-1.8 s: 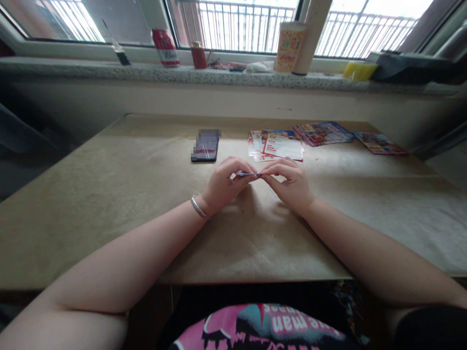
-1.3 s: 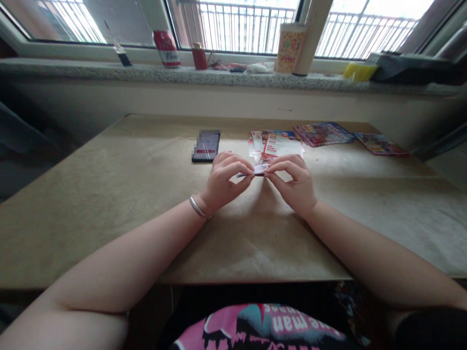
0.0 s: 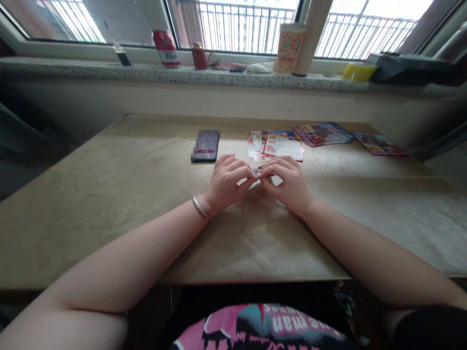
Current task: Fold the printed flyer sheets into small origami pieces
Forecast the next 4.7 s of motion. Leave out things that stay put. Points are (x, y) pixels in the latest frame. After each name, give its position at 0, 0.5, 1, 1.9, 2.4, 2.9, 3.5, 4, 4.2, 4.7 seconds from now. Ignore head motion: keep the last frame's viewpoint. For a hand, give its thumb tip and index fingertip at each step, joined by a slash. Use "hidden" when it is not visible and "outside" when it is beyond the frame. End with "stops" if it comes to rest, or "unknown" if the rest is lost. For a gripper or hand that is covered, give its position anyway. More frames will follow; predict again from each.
folded printed flyer origami piece: (258, 172) (258, 173) (259, 173) (258, 167) (257, 166) (258, 158) (258, 158) (257, 160) (257, 164) (256, 169)
left hand: (260, 178)/(253, 181) (259, 178)/(253, 181) (257, 177)/(251, 180) (250, 174)/(248, 177) (241, 165)/(242, 165) (247, 168)/(246, 167) (243, 164)/(232, 151) (247, 168)/(248, 161) (247, 169)/(250, 165) (252, 175)/(257, 174)
right hand: (262, 177)/(261, 180) (265, 177)/(263, 178) (267, 177)/(265, 178) (268, 172)/(266, 174) (269, 171)/(268, 174) (271, 161)/(267, 167) (265, 171)/(268, 174) (269, 165)/(268, 167) (267, 168)/(266, 172) (260, 174)/(259, 176)

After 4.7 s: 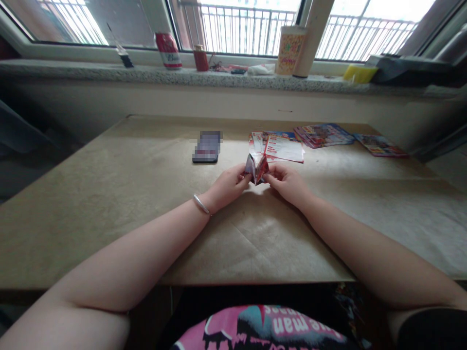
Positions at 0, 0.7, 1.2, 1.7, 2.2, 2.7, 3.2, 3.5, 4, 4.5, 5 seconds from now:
left hand: (253, 176)/(258, 175) (258, 176)/(257, 175) (260, 176)/(256, 169) (258, 178)/(256, 169) (260, 182)/(257, 171) (260, 184)/(259, 170) (258, 174)/(258, 173) (258, 170)/(254, 169) (258, 173)/(255, 172) (261, 174)/(256, 174) (263, 175)/(256, 177)
right hand: (261, 175)/(260, 177) (258, 175)/(261, 177) (257, 176)/(260, 174) (256, 178)/(261, 173) (254, 184)/(259, 174) (255, 184)/(258, 175) (258, 176)/(259, 174) (256, 178)/(261, 180) (261, 173)/(262, 173) stops

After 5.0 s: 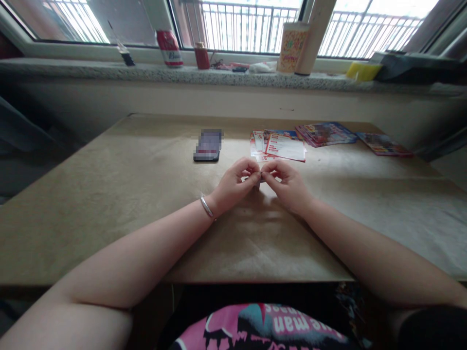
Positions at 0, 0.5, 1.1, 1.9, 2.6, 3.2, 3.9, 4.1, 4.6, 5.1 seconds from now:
left hand: (265, 174)/(258, 176) (261, 171)/(258, 165) (258, 178)/(258, 169) (250, 175)/(255, 168) (254, 181)/(256, 174) (254, 181)/(258, 179) (256, 185)/(259, 170) (257, 185)/(259, 179) (257, 190)/(264, 181) (257, 191)/(265, 182)
right hand: (261, 174)/(263, 176) (264, 172)/(261, 165) (259, 178)/(259, 167) (257, 181)/(253, 171) (257, 184)/(253, 173) (257, 186)/(254, 174) (256, 190)/(255, 171) (257, 185)/(255, 170) (266, 180)/(259, 177) (266, 177)/(260, 170)

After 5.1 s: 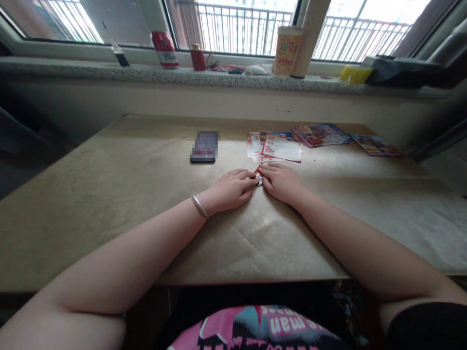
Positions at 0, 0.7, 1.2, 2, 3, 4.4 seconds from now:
left hand: (252, 192)/(260, 182) (253, 192)/(260, 177) (251, 193)/(257, 176) (250, 190)/(260, 189) (244, 182)/(246, 178) (244, 179)/(247, 172)
right hand: (261, 177)/(256, 171) (260, 174)/(258, 166) (265, 175)/(261, 164) (265, 175)/(265, 175) (262, 183)/(258, 180) (261, 180)/(258, 174)

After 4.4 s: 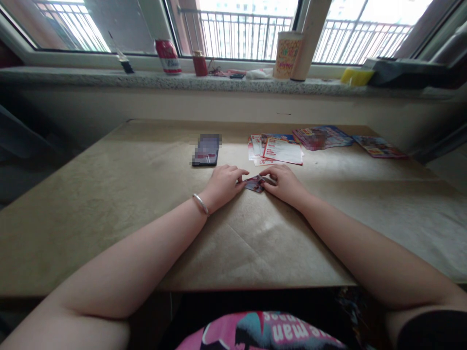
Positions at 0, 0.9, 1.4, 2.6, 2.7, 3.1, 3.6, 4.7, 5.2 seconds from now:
left hand: (246, 183)/(249, 176) (241, 182)/(238, 184) (239, 181)/(236, 183) (245, 191)/(245, 181) (245, 192)/(247, 182) (245, 181)/(245, 182) (248, 184)/(248, 181) (244, 183)/(248, 186) (239, 185)/(244, 188)
right hand: (263, 183)/(260, 178) (266, 185)/(266, 186) (267, 185)/(270, 187) (271, 186)/(272, 188) (271, 186)/(272, 187) (267, 180)/(265, 175) (262, 183)/(263, 183) (265, 184)/(257, 187) (270, 186)/(260, 189)

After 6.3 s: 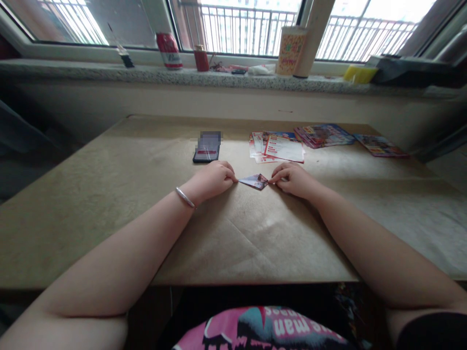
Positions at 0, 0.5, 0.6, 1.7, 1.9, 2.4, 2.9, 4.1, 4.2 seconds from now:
folded printed flyer origami piece: (255, 182) (254, 180) (253, 180) (255, 173) (255, 171) (250, 181) (249, 183) (256, 170) (256, 167)
left hand: (231, 180)/(237, 184) (243, 178)/(241, 176) (247, 181)/(245, 174) (261, 183)/(260, 180) (259, 180)/(259, 181) (255, 172)/(247, 178) (249, 163)/(243, 176) (250, 172)/(249, 183) (253, 171)/(251, 183)
right hand: (276, 182)/(269, 184) (264, 181)/(270, 182) (262, 184)/(265, 180) (257, 175)/(266, 175) (255, 178)/(261, 176) (254, 188)/(258, 186) (253, 189)/(257, 187) (261, 176)/(263, 186) (262, 174)/(265, 184)

